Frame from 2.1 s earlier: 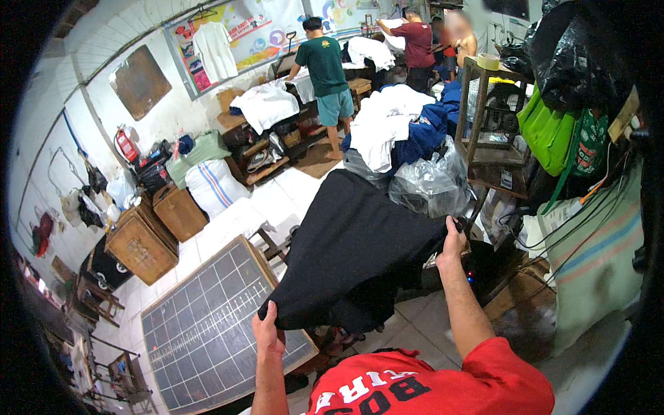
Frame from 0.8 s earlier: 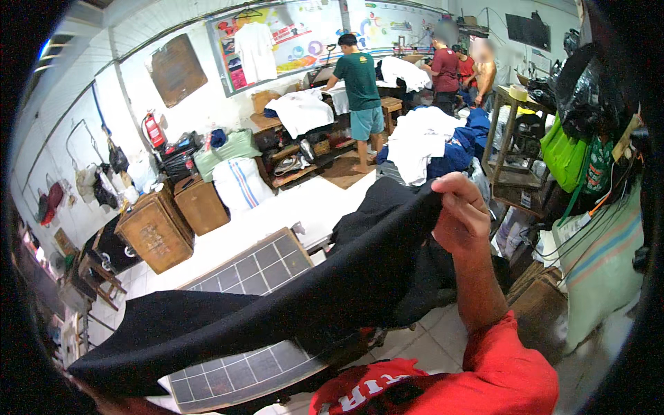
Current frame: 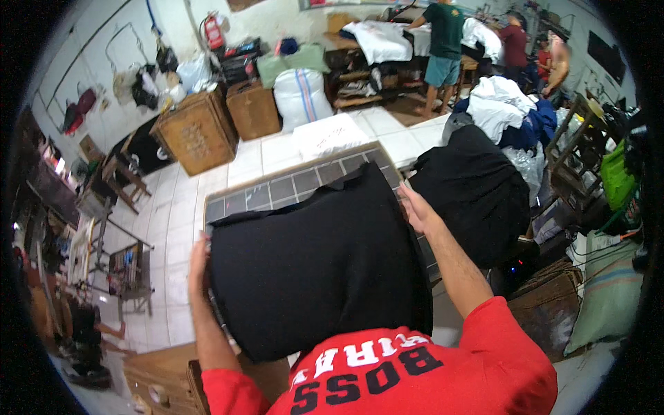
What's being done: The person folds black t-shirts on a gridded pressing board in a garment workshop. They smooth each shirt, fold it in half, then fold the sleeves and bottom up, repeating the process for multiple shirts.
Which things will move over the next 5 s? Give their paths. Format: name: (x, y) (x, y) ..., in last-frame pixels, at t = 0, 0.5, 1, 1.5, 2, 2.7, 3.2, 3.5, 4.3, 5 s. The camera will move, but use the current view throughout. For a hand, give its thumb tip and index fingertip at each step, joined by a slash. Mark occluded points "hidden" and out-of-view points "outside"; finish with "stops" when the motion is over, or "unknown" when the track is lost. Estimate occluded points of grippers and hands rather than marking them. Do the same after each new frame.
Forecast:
black sleeveless t-shirt panel: (316, 270) (329, 260) (323, 261) (327, 264) (329, 265) (327, 263) (329, 263) (314, 261) (301, 192) (260, 119)
left hand: (198, 235)/(208, 240) (257, 282)/(252, 283) (244, 292)/(242, 292) (235, 293)/(234, 293) (231, 292)/(230, 295) (230, 288)/(230, 292) (240, 290)/(239, 295) (203, 264)/(207, 270) (143, 175)/(147, 173) (174, 153)/(181, 152)
right hand: (401, 185)/(389, 191) (396, 242)/(402, 241) (401, 248)/(402, 246) (410, 244)/(411, 245) (417, 242)/(418, 248) (419, 242)/(418, 247) (417, 241)/(416, 244) (425, 198)/(424, 203) (409, 84)/(403, 88) (393, 94)/(387, 95)

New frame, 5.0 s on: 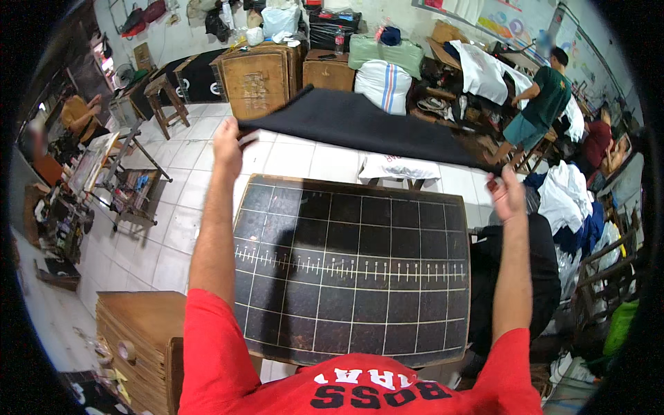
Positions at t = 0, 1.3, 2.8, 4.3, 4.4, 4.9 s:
black sleeveless t-shirt panel: (363, 127) (355, 239) (353, 265) stops
left hand: (233, 117)/(243, 119) (247, 261)/(253, 266) (240, 303)/(244, 310) stops
right hand: (508, 167)/(501, 164) (456, 280)/(450, 284) (452, 316)/(450, 322) (450, 321)/(446, 325) stops

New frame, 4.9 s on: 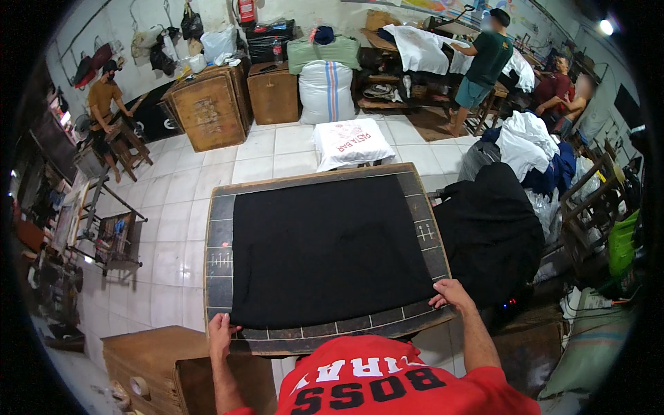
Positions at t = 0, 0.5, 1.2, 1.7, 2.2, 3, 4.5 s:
black sleeveless t-shirt panel: (327, 251) (326, 251) (325, 247) (326, 247) (317, 252) (327, 246) (335, 268)
left hand: (226, 313)/(231, 319) (230, 311)/(232, 318) (310, 241)/(304, 226) (331, 206)/(322, 188) (234, 207)/(229, 202) (281, 213)/(273, 195) (262, 360)/(260, 351)
right hand: (435, 284)/(433, 288) (435, 295)/(436, 291) (361, 225)/(359, 208) (343, 205)/(347, 185) (347, 205)/(349, 184) (362, 202)/(372, 183) (401, 336)/(403, 325)

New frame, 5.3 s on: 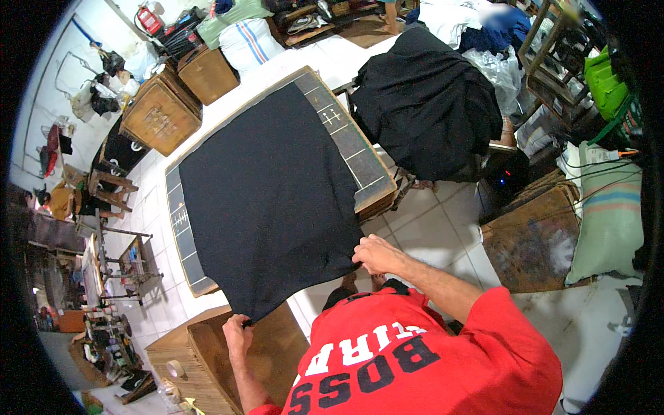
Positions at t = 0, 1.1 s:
black sleeveless t-shirt panel: (268, 202) (245, 191)
left hand: (250, 328)/(246, 321) (229, 271)/(231, 275)
right hand: (362, 267)/(356, 262) (280, 219)/(283, 220)

